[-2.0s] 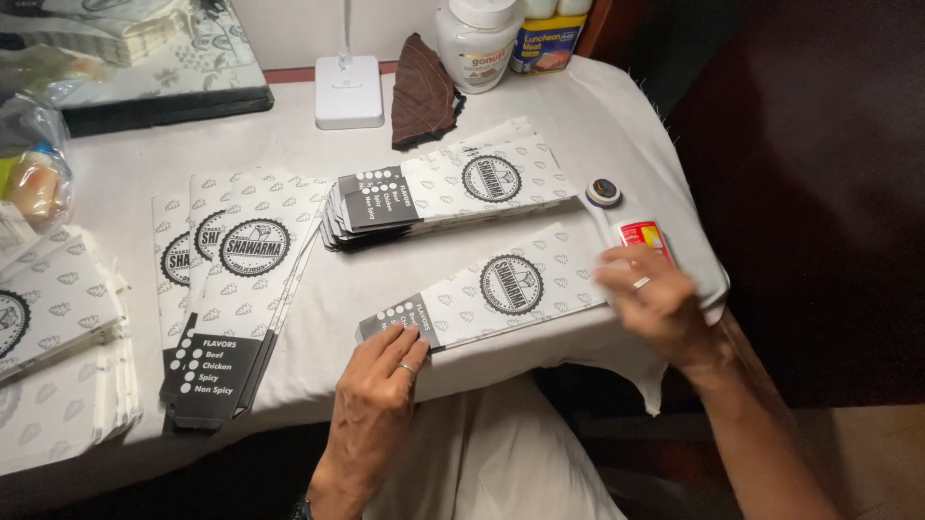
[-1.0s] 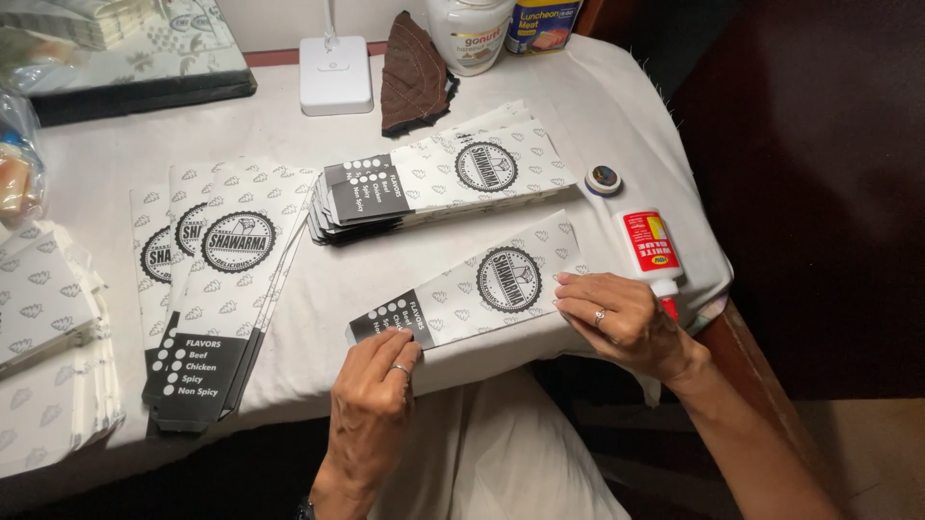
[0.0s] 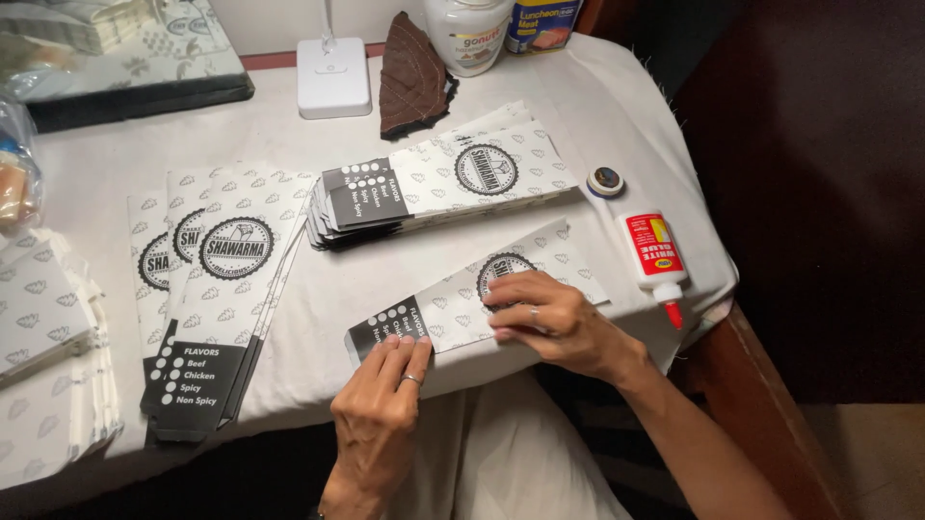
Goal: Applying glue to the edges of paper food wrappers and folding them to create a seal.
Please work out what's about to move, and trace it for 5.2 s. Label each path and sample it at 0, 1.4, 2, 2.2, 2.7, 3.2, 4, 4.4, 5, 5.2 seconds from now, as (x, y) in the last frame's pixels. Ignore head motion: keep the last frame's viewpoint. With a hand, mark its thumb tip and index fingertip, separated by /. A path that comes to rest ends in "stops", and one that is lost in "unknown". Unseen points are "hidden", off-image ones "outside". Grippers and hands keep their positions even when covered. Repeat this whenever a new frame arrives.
white glue bottle with red nozzle: (656, 254) (656, 254) (656, 254) (656, 254) (656, 254) (659, 252) (621, 267) (680, 243) (535, 296) (470, 319)
printed shawarma paper wrapper: (474, 296) (479, 298) (478, 299) (483, 316) (236, 257) (232, 285) stops
printed shawarma paper wrapper: (452, 176) (452, 176) (438, 179) (427, 180) (484, 235) (487, 282) (503, 288) (505, 273) (490, 258) (492, 252)
printed shawarma paper wrapper: hidden hidden hidden hidden (429, 219) (442, 266) stops
left hand: (413, 355)/(423, 342) (498, 312)/(446, 280) (502, 369)/(447, 283) (458, 333)/(470, 305) (210, 300)/(194, 300) (448, 333)/(440, 296) (429, 297)/(424, 300) (422, 291)/(419, 298) (405, 284)/(412, 292) (407, 288)/(417, 292)
right hand: (495, 339)/(490, 323) (525, 327)/(531, 241) (504, 223)/(536, 197) (475, 213)/(478, 169) (535, 256)/(515, 257) (646, 256)/(684, 217) (601, 282)/(636, 251) (663, 251)/(704, 228) (523, 306)/(551, 276) (457, 338)/(485, 300)

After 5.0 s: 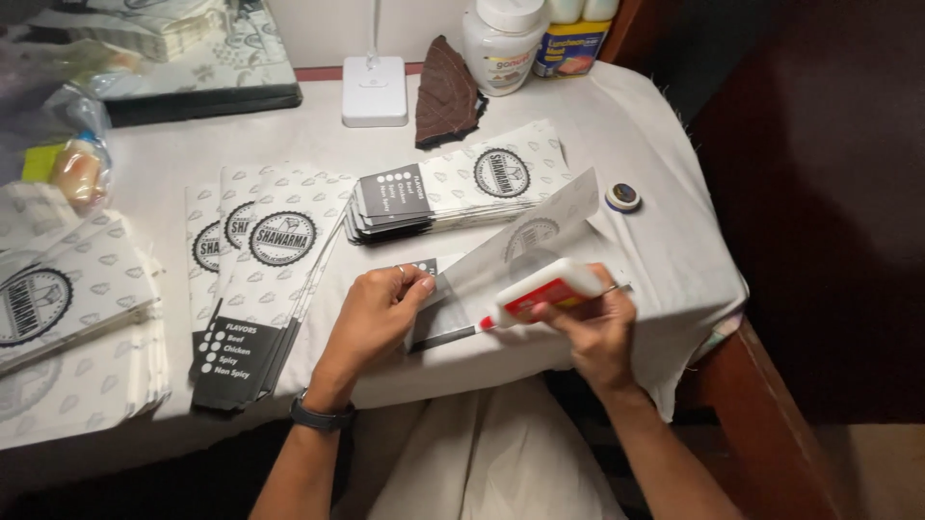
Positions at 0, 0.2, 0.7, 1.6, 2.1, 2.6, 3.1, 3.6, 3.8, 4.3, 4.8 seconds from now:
white glue bottle with red nozzle: (546, 295) (488, 311) (672, 244) (672, 254) stops
printed shawarma paper wrapper: (506, 260) (509, 254) (505, 283) (504, 282) (502, 282) (505, 283) (501, 282) (510, 282) (504, 285) stops
left hand: (425, 281)/(430, 290) (426, 285)/(435, 290) (454, 341)/(451, 317) (440, 336)/(450, 327) (441, 338)/(464, 325) (441, 350)/(465, 331) (415, 369)/(453, 333) (522, 289)/(494, 260) (469, 317)/(438, 287) (439, 345)/(397, 298) (429, 344)/(385, 302)
right hand: (533, 308)/(562, 281) (471, 333)/(499, 299) (680, 228)/(701, 216) (579, 300)/(575, 291) (583, 294)/(577, 290) (572, 312)/(564, 297) (532, 306)/(526, 281) (537, 315)/(526, 243) (543, 309)/(540, 228) (479, 370)/(481, 259) (495, 412)/(513, 297)

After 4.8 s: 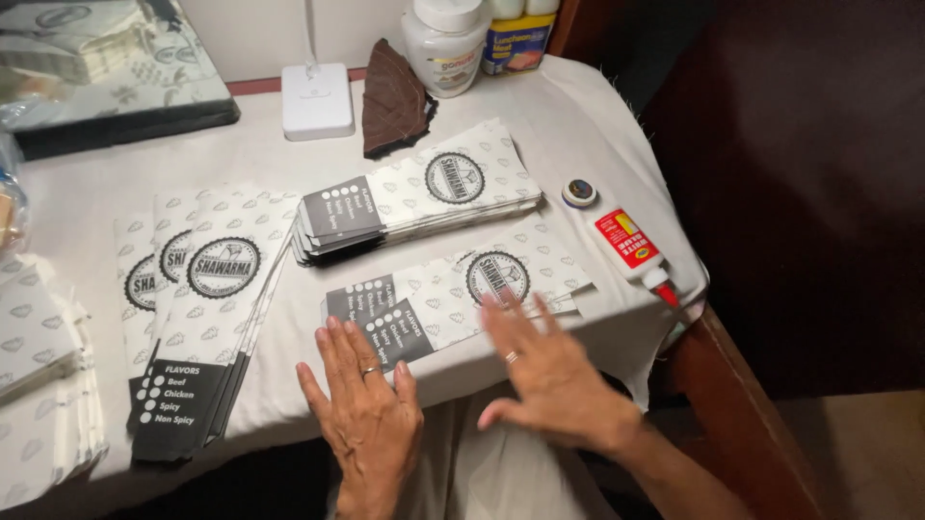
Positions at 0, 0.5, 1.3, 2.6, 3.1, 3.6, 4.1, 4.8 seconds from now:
printed shawarma paper wrapper: (465, 296) (476, 306) (212, 313) (209, 320) stops
printed shawarma paper wrapper: (422, 277) (422, 277) (451, 292) (458, 277) (455, 290) stops
left hand: (400, 362)/(348, 324) (475, 353)/(457, 323) (181, 337)/(169, 321) (387, 338)/(378, 319) (448, 346)/(436, 342) (417, 352)/(426, 337) (367, 376)/(364, 361) (439, 348)/(439, 327)
right hand: (473, 425)/(480, 307) (571, 325)/(584, 266) (521, 325)/(516, 315) (462, 340)/(452, 330) (454, 337)/(463, 331) (573, 270)/(567, 266) (544, 316)/(547, 294) (625, 252)/(631, 243)

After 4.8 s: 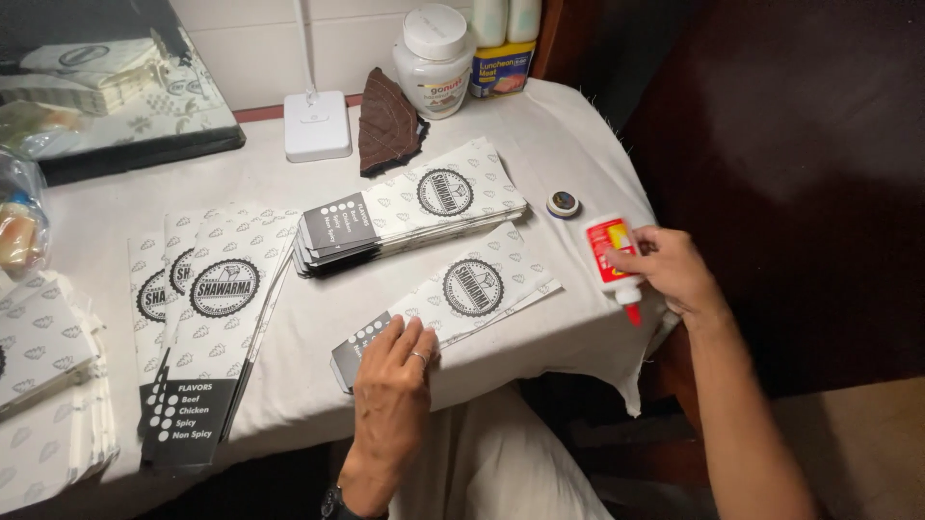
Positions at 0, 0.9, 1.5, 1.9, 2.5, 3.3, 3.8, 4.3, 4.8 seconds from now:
white glue bottle with red nozzle: (616, 260) (608, 253) (503, 301) (430, 331) (610, 251) stops
printed shawarma paper wrapper: (448, 300) (464, 290) (449, 285) (451, 272) (451, 305) (444, 307) stops
left hand: (430, 351)/(429, 331) (400, 312)/(397, 320) (394, 305)/(394, 307) (390, 311)/(394, 311) (428, 352)/(433, 349) (415, 360)/(428, 352) (411, 375)/(427, 349) (413, 368)/(440, 346) (426, 376)/(457, 334)
right hand: (604, 257)/(611, 249) (594, 262)/(626, 237) (489, 322)/(515, 285) (419, 355)/(442, 313) (557, 274)/(554, 274) (531, 297)/(525, 306) (542, 309)/(529, 308) (523, 312)/(515, 302) (573, 308)/(521, 296)

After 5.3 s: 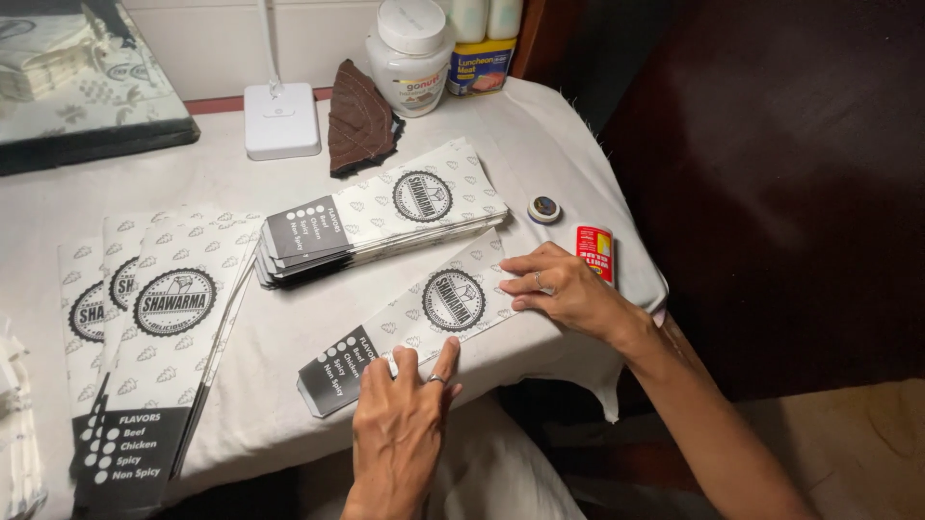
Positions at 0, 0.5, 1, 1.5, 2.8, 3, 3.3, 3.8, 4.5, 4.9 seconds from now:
left hand: (454, 384)/(451, 338) (454, 385)/(451, 336) (485, 324)/(468, 279) (489, 310)/(471, 269) (355, 402)/(357, 393) (352, 409)/(352, 388) (337, 418)/(348, 394) (327, 422)/(346, 400) (343, 411)/(348, 403) (340, 418)/(378, 383)
right hand: (514, 308)/(503, 289) (516, 305)/(502, 282) (517, 306)/(501, 282) (520, 299)/(504, 280) (512, 351)/(502, 312) (488, 343)/(476, 317) (483, 342)/(468, 322) (483, 340)/(467, 322) (495, 326)/(483, 315) (443, 353)/(434, 340)

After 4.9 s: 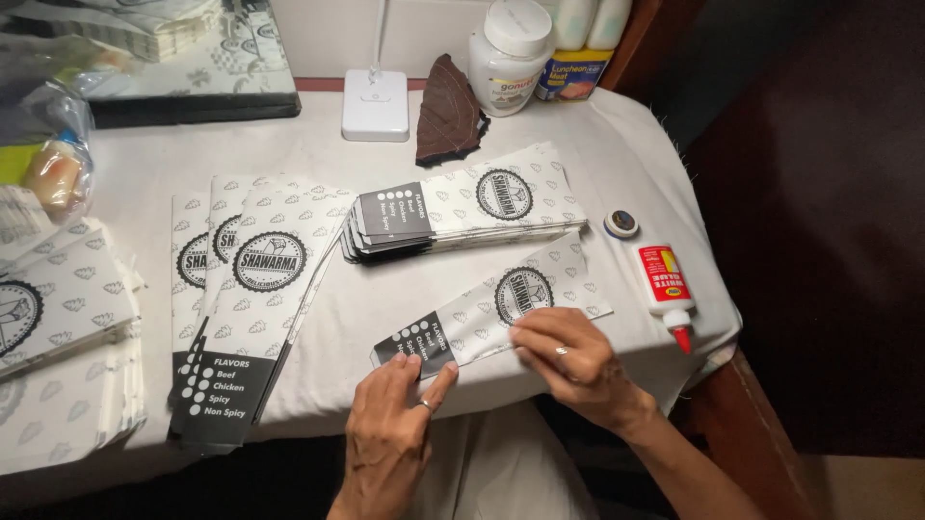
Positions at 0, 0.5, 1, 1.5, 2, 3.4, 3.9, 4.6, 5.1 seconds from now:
left hand: (409, 395)/(451, 368) (417, 399)/(447, 371) (464, 402)/(464, 364) (457, 403)/(464, 363) (452, 399)/(466, 364) (462, 333)/(458, 342) (439, 359)/(407, 316) (419, 371)/(371, 331) (418, 372)/(370, 332)
right hand: (518, 349)/(514, 335) (512, 353)/(511, 347) (513, 362)/(506, 351) (498, 382)/(498, 342) (579, 325)/(607, 287) (530, 337)/(538, 253) (531, 339)/(548, 251) (504, 335)/(521, 255) (512, 333)/(535, 258)

